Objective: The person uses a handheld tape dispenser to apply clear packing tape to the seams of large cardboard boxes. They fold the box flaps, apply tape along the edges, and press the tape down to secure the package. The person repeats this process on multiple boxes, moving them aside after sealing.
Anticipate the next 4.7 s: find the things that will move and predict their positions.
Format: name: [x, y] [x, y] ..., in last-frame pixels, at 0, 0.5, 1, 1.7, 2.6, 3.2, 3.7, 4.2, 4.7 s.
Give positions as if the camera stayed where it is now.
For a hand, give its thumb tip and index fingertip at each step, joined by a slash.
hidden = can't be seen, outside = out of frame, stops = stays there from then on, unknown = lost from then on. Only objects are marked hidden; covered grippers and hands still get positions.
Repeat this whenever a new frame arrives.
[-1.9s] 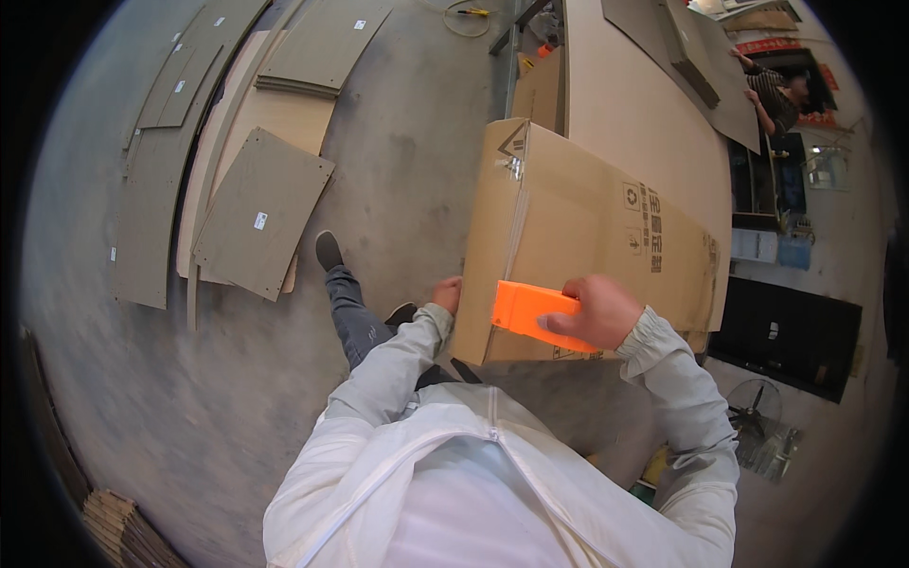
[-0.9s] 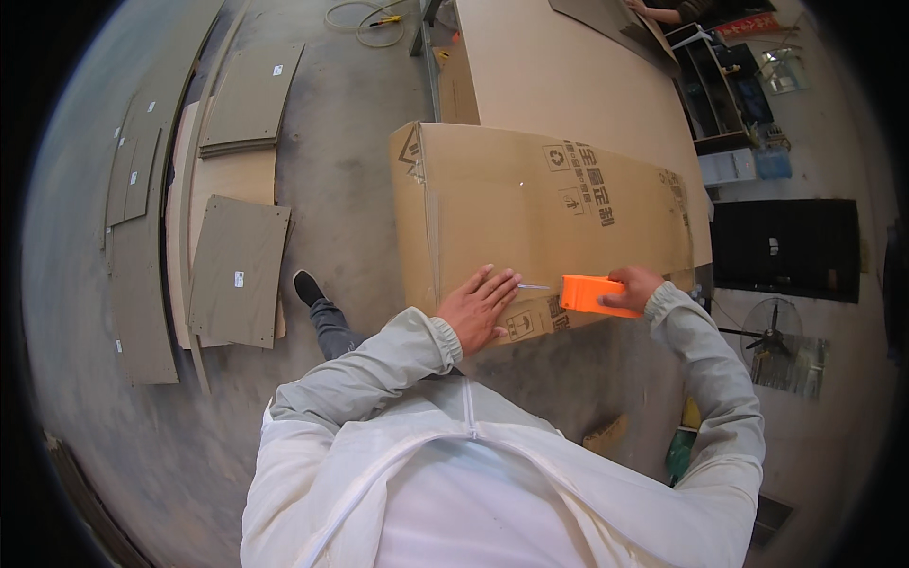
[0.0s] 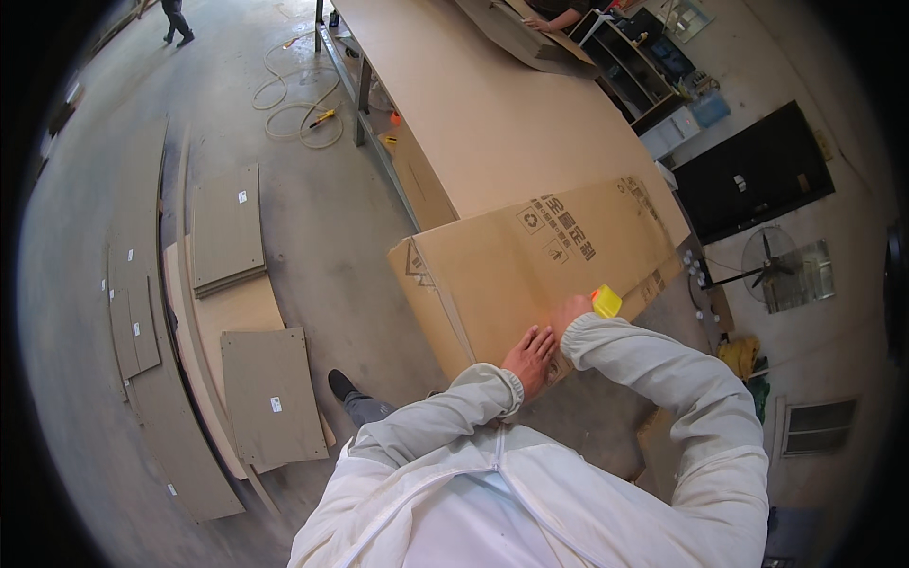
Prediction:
orange tape dispenser: [604, 302] [618, 320] [550, 348] [464, 347] [455, 302] [437, 308] [432, 318] [501, 458] [502, 467]
left hand: [549, 376]/[552, 342] [565, 364]/[572, 330] [516, 398]/[520, 365] [433, 303]/[453, 319] [397, 206]/[397, 216] [438, 295]/[444, 300] [404, 226]/[411, 235] [428, 206]/[405, 221] [450, 305]/[437, 276]
right hand: [563, 329]/[568, 325] [627, 317]/[626, 323] [582, 335]/[560, 335] [480, 358]/[477, 346] [457, 302]/[463, 312] [434, 314]/[453, 322] [430, 326]/[452, 328] [499, 473]/[516, 455] [503, 482]/[515, 465]

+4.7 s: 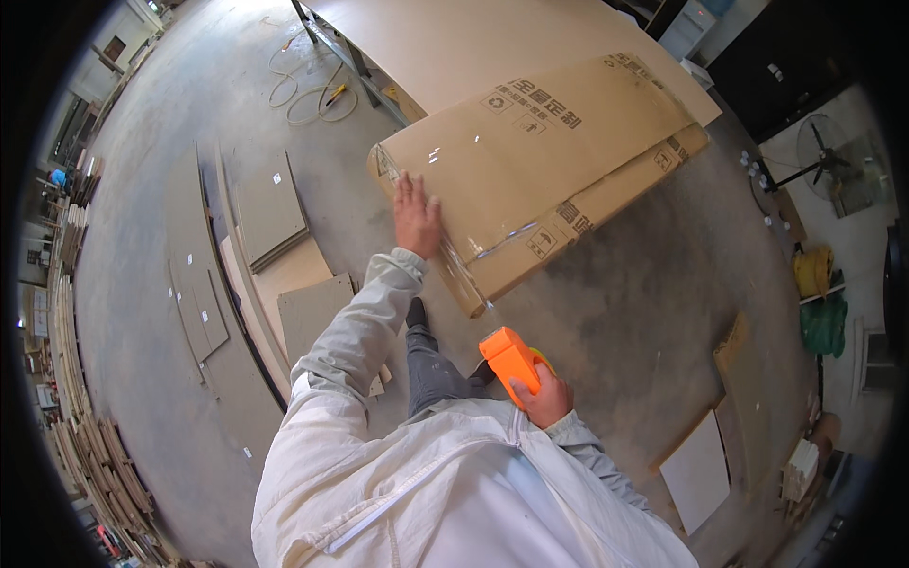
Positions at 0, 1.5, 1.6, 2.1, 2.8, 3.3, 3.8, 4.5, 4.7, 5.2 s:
orange tape dispenser: [513, 365] [501, 317] [500, 322] [454, 244] [389, 137] [398, 136] [442, 224] [535, 360] [526, 348] [470, 261]
left hand: [433, 198]/[416, 175] [470, 327]/[476, 333] [490, 326]/[503, 338] [506, 305]/[519, 318] [376, 126]/[376, 135] [384, 132]/[373, 115] [394, 131]/[392, 128] [438, 176]/[410, 154] [472, 308]/[458, 285] [519, 346]/[530, 350]
right hand: [513, 382]/[531, 364] [509, 331]/[512, 314] [509, 333]/[512, 316] [525, 323]/[522, 304] [618, 310]/[612, 305] [398, 103]/[402, 102] [441, 230]/[446, 217] [546, 385]/[548, 367] [534, 365]/[533, 334] [534, 352]/[528, 334]

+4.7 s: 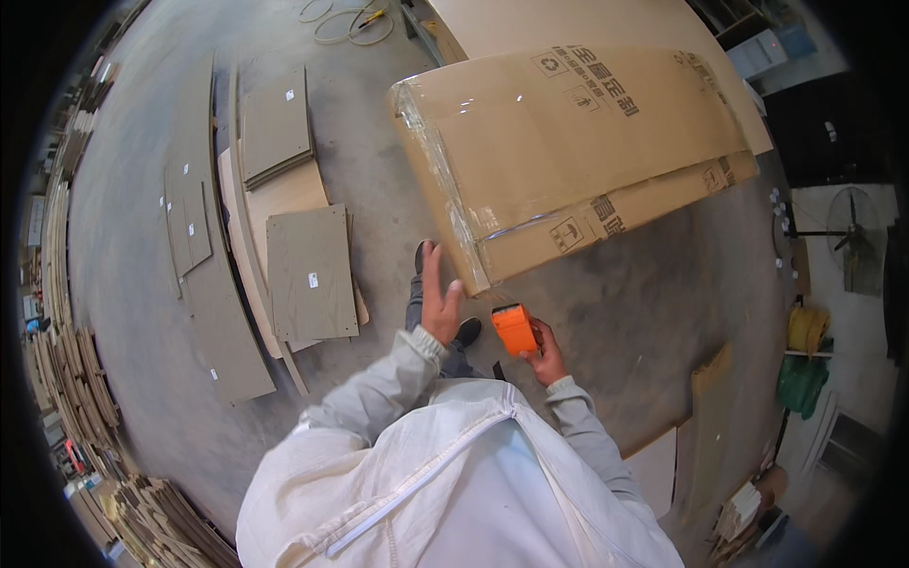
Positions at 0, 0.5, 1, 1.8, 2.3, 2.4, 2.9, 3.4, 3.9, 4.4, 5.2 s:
orange tape dispenser: [516, 331] [477, 222] [448, 147] [463, 93] [531, 291] [539, 326] [539, 356] [506, 306] [511, 306] [514, 305] [539, 399]
left hand: [469, 278]/[459, 250] [508, 325]/[519, 332] [440, 154]/[439, 160] [445, 71]/[440, 47] [454, 117]/[449, 94] [452, 118]/[448, 94] [492, 225]/[504, 191] [477, 294]/[513, 276] [480, 281]/[504, 263] [479, 277]/[496, 263] [474, 264]/[478, 251]
right hand: [520, 351]/[527, 319] [522, 334]/[520, 313] [612, 335]/[610, 327] [452, 45]/[445, 58] [536, 296]/[536, 275] [546, 338]/[545, 317] [543, 374]/[545, 356] [508, 307]/[511, 296] [499, 290]/[493, 290] [491, 303]/[487, 302] [553, 392]/[547, 387]

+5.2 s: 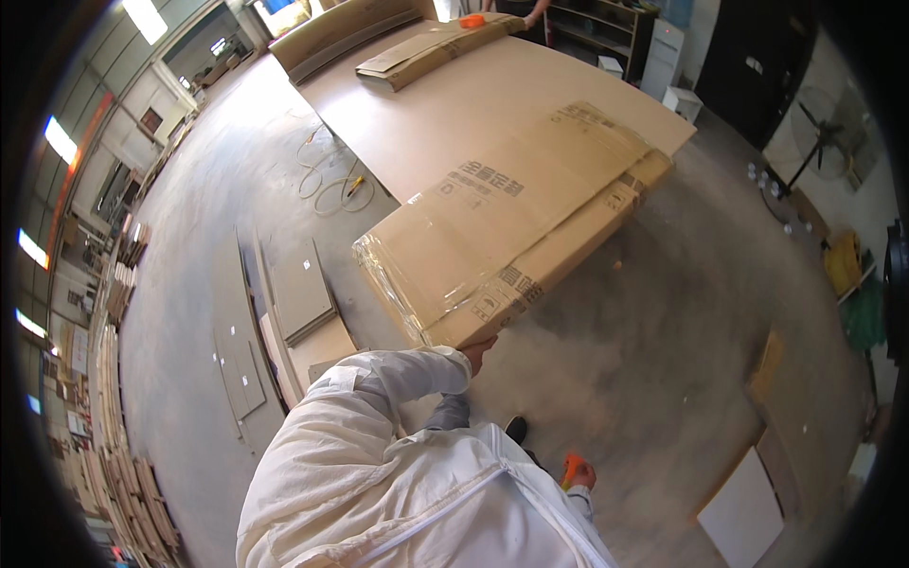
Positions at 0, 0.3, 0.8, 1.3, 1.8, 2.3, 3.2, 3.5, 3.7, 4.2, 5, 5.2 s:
orange tape dispenser: [572, 470] [592, 437] [562, 345] [457, 284] [402, 211] [380, 238] [415, 229] hidden hidden hidden hidden hidden
left hand: [462, 363]/[464, 353] [490, 363]/[497, 355] [419, 267]/[415, 236] [415, 249]/[409, 251] [377, 233]/[394, 236] [372, 240]/[375, 246] [421, 218]/[423, 219] [433, 224]/[435, 224] [439, 227]/[442, 227] [435, 224]/[438, 221] [428, 266]/[435, 274] [426, 269]/[436, 270]
right hand: [584, 460]/[577, 457] [607, 425]/[608, 426] [586, 343]/[593, 337] [489, 280]/[466, 284] [424, 199]/[414, 193] [394, 216]/[397, 216] [451, 313]/[468, 302] [451, 313]/[467, 300] [445, 305]/[461, 295] [456, 304]/[474, 297] [474, 268]/[493, 262] [494, 292]/[517, 292]

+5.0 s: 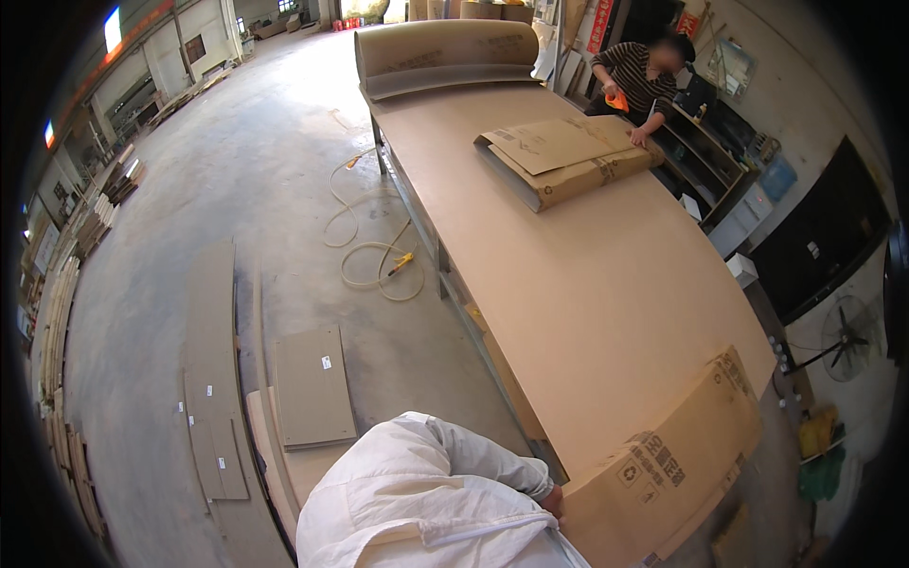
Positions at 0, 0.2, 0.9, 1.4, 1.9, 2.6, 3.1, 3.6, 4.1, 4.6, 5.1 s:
large flat cardboard box: [668, 469] [668, 469] [650, 488] [641, 490] [639, 481] [640, 489] [642, 492] stops
left hand: [565, 523]/[557, 516] [560, 523]/[551, 502] [553, 499]/[545, 483] [541, 472]/[528, 464] [543, 467]/[523, 456] [545, 458]/[521, 462] [542, 456]/[524, 458] [540, 459]/[516, 458] [537, 468]/[512, 462] [537, 490]/[513, 482] [550, 504]/[528, 498]
right hand: [612, 535]/[631, 533] [622, 557]/[638, 555] outside outside outside outside outside outside outside outside outside

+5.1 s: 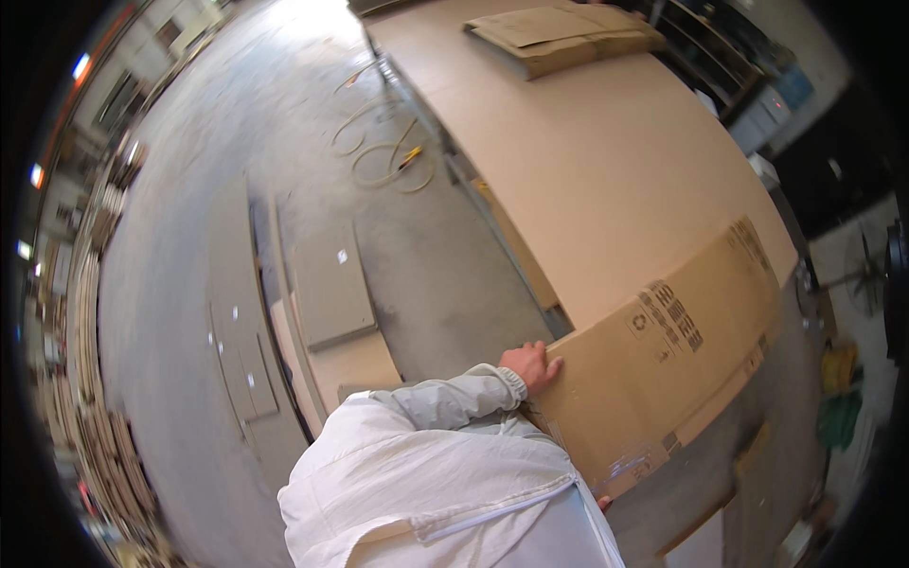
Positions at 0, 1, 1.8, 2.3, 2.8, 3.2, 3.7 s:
left hand: [558, 360]/[536, 356] [578, 350]/[556, 351] [576, 350]/[557, 346] [568, 353]/[547, 348] [564, 352]/[544, 345] stops
right hand: [613, 492]/[621, 487] [652, 449]/[661, 441] [645, 457]/[652, 449] [623, 484]/[631, 476] [608, 494]/[620, 486] [608, 495]/[613, 481] [600, 497]/[618, 488]

